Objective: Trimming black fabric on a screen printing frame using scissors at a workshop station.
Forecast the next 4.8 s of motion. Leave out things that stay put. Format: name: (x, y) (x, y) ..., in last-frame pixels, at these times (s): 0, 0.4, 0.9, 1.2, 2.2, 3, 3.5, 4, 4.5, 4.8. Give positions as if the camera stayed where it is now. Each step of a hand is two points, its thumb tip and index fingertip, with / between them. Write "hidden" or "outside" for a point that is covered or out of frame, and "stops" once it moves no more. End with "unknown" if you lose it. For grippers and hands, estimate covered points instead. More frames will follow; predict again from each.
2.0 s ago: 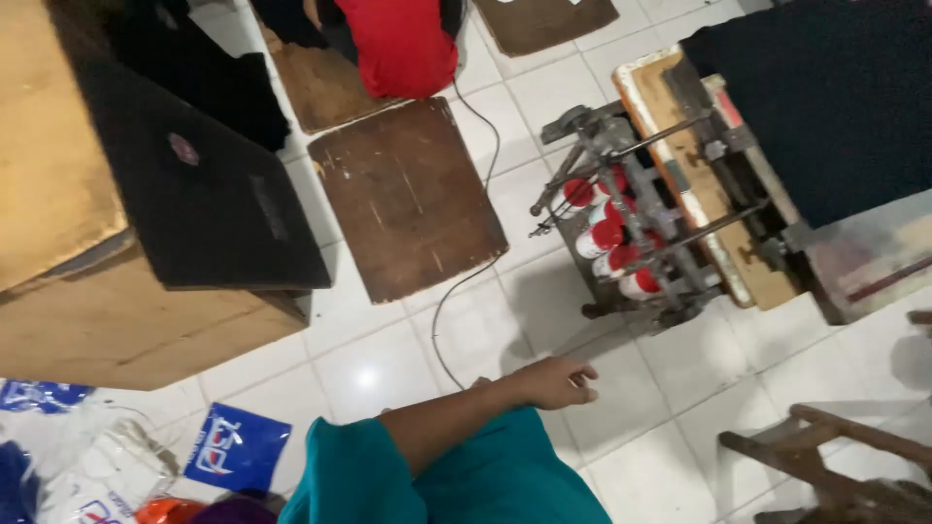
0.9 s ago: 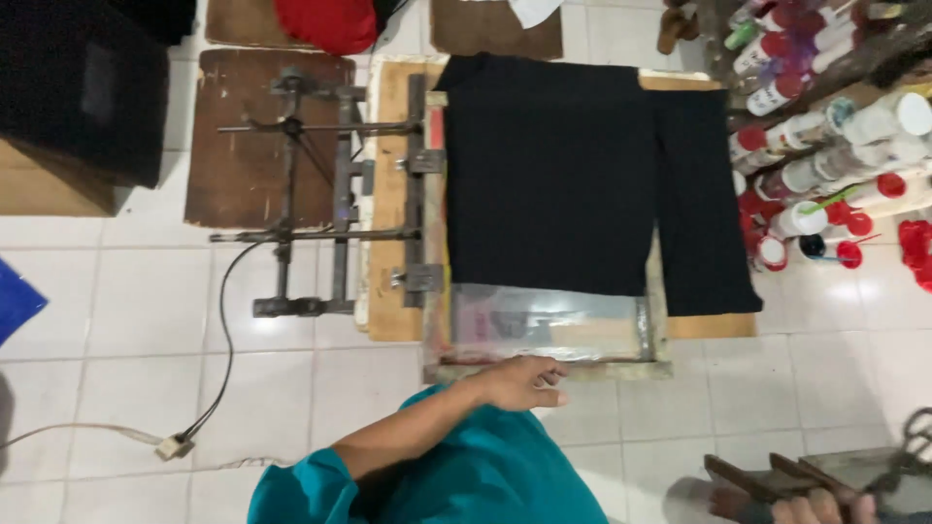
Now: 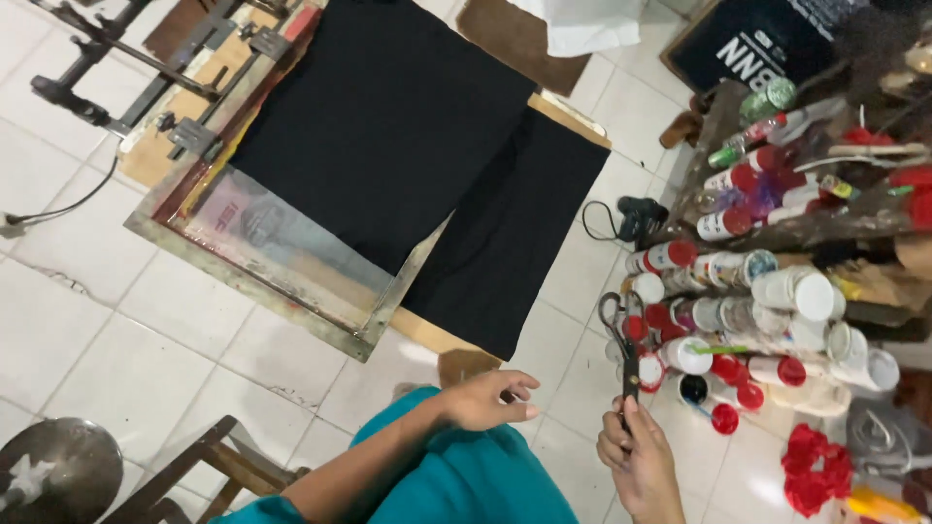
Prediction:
black-handled scissors: (628, 349) (636, 320) (659, 244) (615, 265) (527, 153) (500, 102) (424, 107) (445, 85) (539, 160) (532, 163)
large black fabric sheet: (382, 131) (382, 131) (382, 131) (382, 131) (393, 140) (407, 107) (402, 96) (405, 107) stops
left hand: (535, 409)/(537, 386) (657, 338)/(648, 349) (653, 266)/(646, 264) (607, 273)/(599, 263) (387, 257)/(385, 268) (440, 137)/(437, 142) (461, 141)/(460, 148) (442, 139)/(451, 153) (450, 148)/(459, 151) (455, 142)/(462, 145)
right hand: (630, 398)/(613, 411) (652, 372)/(642, 385) (715, 179)/(666, 191) (630, 256)/(604, 263) (549, 164)/(559, 162) (503, 119)/(513, 138) (436, 143)/(441, 135) (450, 121)/(458, 116) (551, 150)/(554, 189) (538, 153)/(548, 190)

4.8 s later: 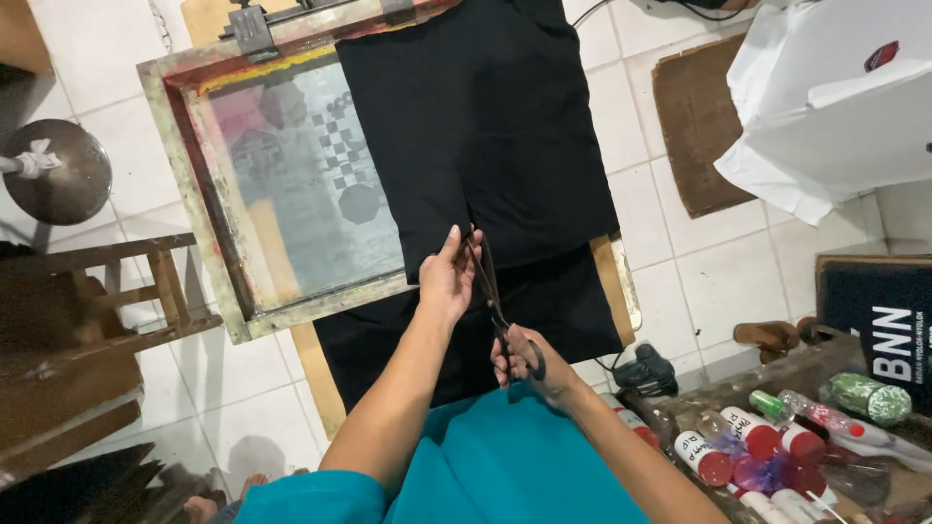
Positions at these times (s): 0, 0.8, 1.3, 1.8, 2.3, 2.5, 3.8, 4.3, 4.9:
black-handled scissors: (498, 317) (490, 287) (484, 271) (480, 264) (472, 246) (473, 236) (436, 162) (425, 138) (411, 108)
large black fabric sheet: (476, 138) (476, 141) (473, 138) (471, 139) (469, 137) (469, 138) (451, 124) (448, 119) (438, 112)
left hand: (460, 228)/(468, 233) (470, 235)/(455, 249) (469, 237)/(453, 251) (468, 236)/(455, 251) (464, 240)/(454, 253) (461, 244)/(450, 251) (432, 252)/(422, 259) (421, 262)/(416, 262) (416, 277)/(410, 275)
right hand: (506, 319)/(492, 352) (494, 285)/(479, 322) (488, 271)/(477, 310) (481, 273)/(476, 312) (472, 246)/(471, 285) (483, 233)/(468, 278) (440, 159)/(440, 208) (426, 132)/(426, 180) (411, 97)/(414, 146)

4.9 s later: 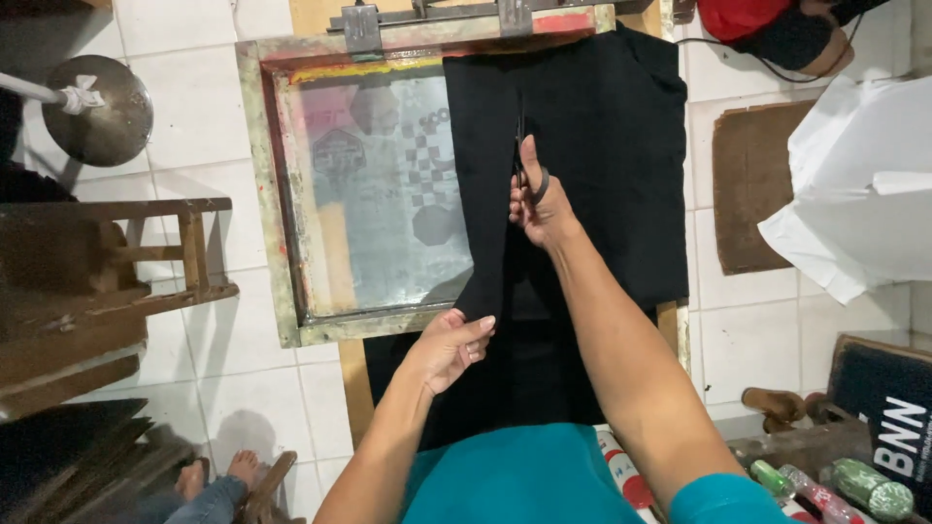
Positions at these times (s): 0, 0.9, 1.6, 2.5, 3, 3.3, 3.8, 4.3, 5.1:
black-handled scissors: (520, 148) (525, 95) (578, 362) (537, 395) stops
large black fabric sheet: (571, 175) (571, 176) (554, 186) (556, 193) (541, 188) (514, 186) (512, 199) (511, 205) (513, 196)
left hand: (494, 325)/(487, 321) (482, 337)/(476, 329) (444, 304)/(444, 302) (431, 309)/(423, 293) (400, 301)/(397, 300) (377, 308)/(384, 320) (361, 323)/(369, 334) (372, 326)/(371, 336) (375, 217)/(369, 217)
right hand: (527, 140)/(513, 186) (528, 95)/(516, 148) (595, 391)/(602, 377) (524, 154)/(539, 151) (459, 80)/(480, 84) (367, 89)/(380, 85) (354, 131)/(342, 116) (643, 99)/(644, 60) (640, 34)/(637, 33)

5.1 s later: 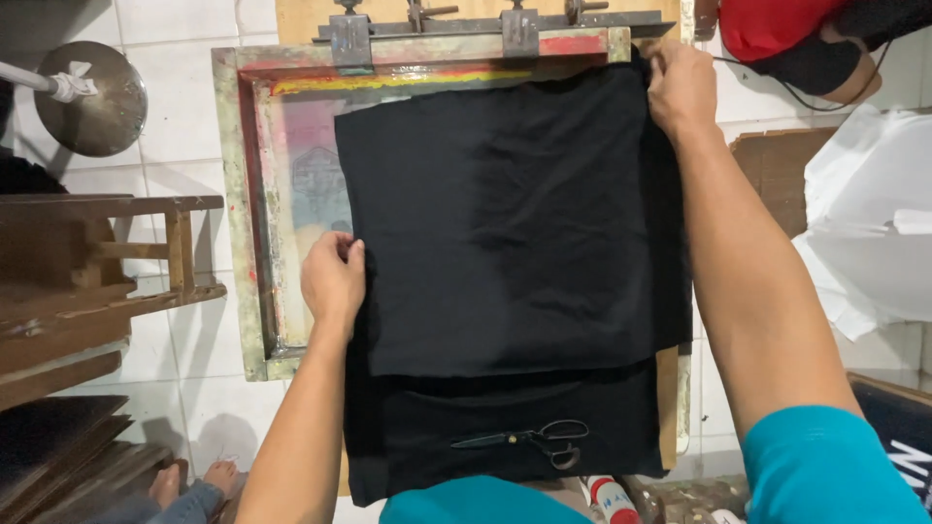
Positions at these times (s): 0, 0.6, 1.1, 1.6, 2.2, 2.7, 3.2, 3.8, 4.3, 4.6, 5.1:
black-handled scissors: (527, 438) (526, 441) (528, 430) (521, 436) (569, 469) (605, 458) (632, 402) (637, 380) (632, 389) (632, 403) (618, 472)
large black fabric sheet: (510, 227) (514, 233) (521, 240) (523, 247) (518, 242) (527, 229) (523, 247) (525, 265) (518, 252) (520, 240) (526, 235)
left hand: (358, 245)/(352, 244) (334, 297)/(330, 292) (357, 365)/(348, 361) (362, 363)/(357, 362) (363, 343)/(348, 323) (434, 134)/(429, 107) (499, 153)/(500, 147) (476, 176)/(476, 172) (371, 121)/(365, 106) (373, 137)/(359, 107) (542, 402)/(544, 402)
right hand: (658, 61)/(655, 60) (568, 470)/(564, 450) (572, 453)/(561, 430) (575, 464)/(565, 451) (569, 522)/(599, 507) (595, 503)/(614, 487) (615, 443)/(633, 428) (627, 420)/(640, 415) (620, 432)/(635, 427) (620, 443)/(631, 437) (636, 510)/(612, 521)

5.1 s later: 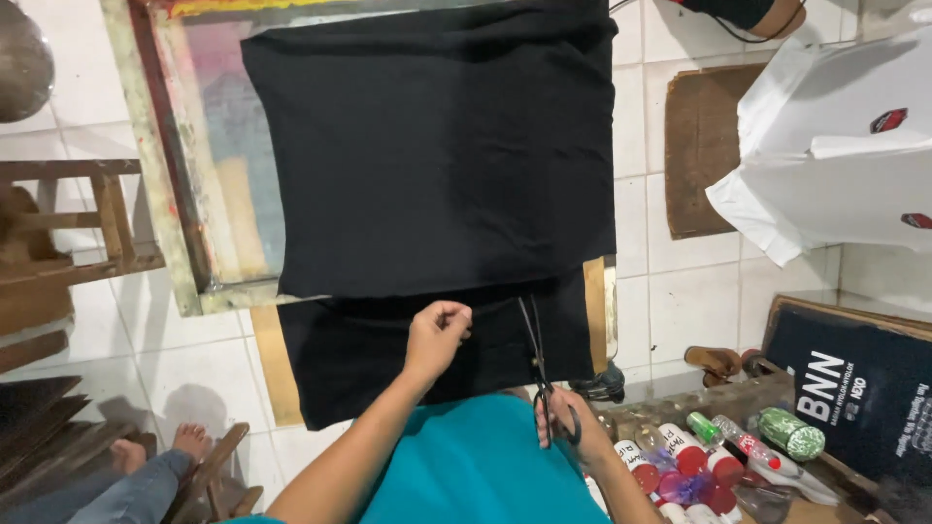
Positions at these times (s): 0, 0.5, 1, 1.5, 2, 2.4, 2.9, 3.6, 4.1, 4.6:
black-handled scissors: (540, 370) (540, 360) (538, 356) (537, 338) (535, 328) (536, 326) (536, 314) (532, 287) (529, 258) (521, 224)
left hand: (467, 313)/(470, 314) (470, 286)/(473, 294) (502, 281)/(497, 287) (506, 282)/(502, 288) (512, 278)/(508, 284) (517, 273)/(516, 284) (519, 275)/(520, 293) (521, 275)/(537, 294) (519, 277)/(531, 303) (515, 284)/(523, 304)
right hand: (552, 396)/(536, 413) (545, 371)/(534, 398) (544, 371)/(534, 398) (537, 352)/(531, 378) (532, 345)/(530, 374) (531, 346)/(535, 375) (535, 329)/(528, 360) (531, 297)/(526, 333) (528, 262)/(524, 305) (523, 231)/(521, 277)

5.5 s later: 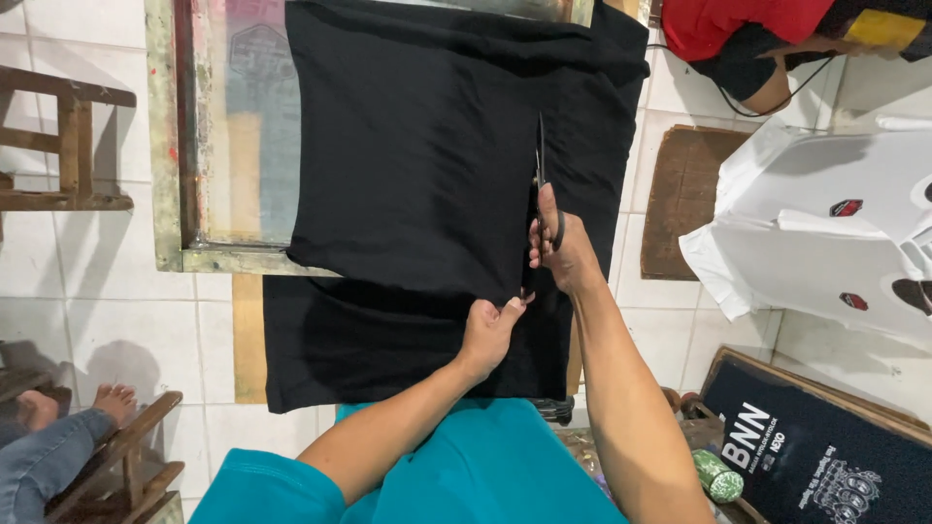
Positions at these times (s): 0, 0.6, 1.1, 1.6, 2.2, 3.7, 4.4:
black-handled scissors: (542, 180) (550, 130) (552, 97) (550, 100) (562, 92) (471, 355) (432, 355)
smaller black fabric piece: hidden hidden hidden hidden hidden (292, 313) (336, 335)
left hand: (514, 309)/(517, 301) (519, 304)/(527, 292) (518, 312)/(525, 298) (531, 337)/(519, 341) (549, 32)/(541, 41) (384, 436)/(370, 442) (299, 268)/(286, 251)
right hand: (543, 184)/(531, 231) (553, 131)/(534, 186) (552, 102)/(536, 159) (542, 110)/(537, 157) (557, 108)/(547, 153) (514, 374)/(502, 354) (408, 310)/(410, 287)

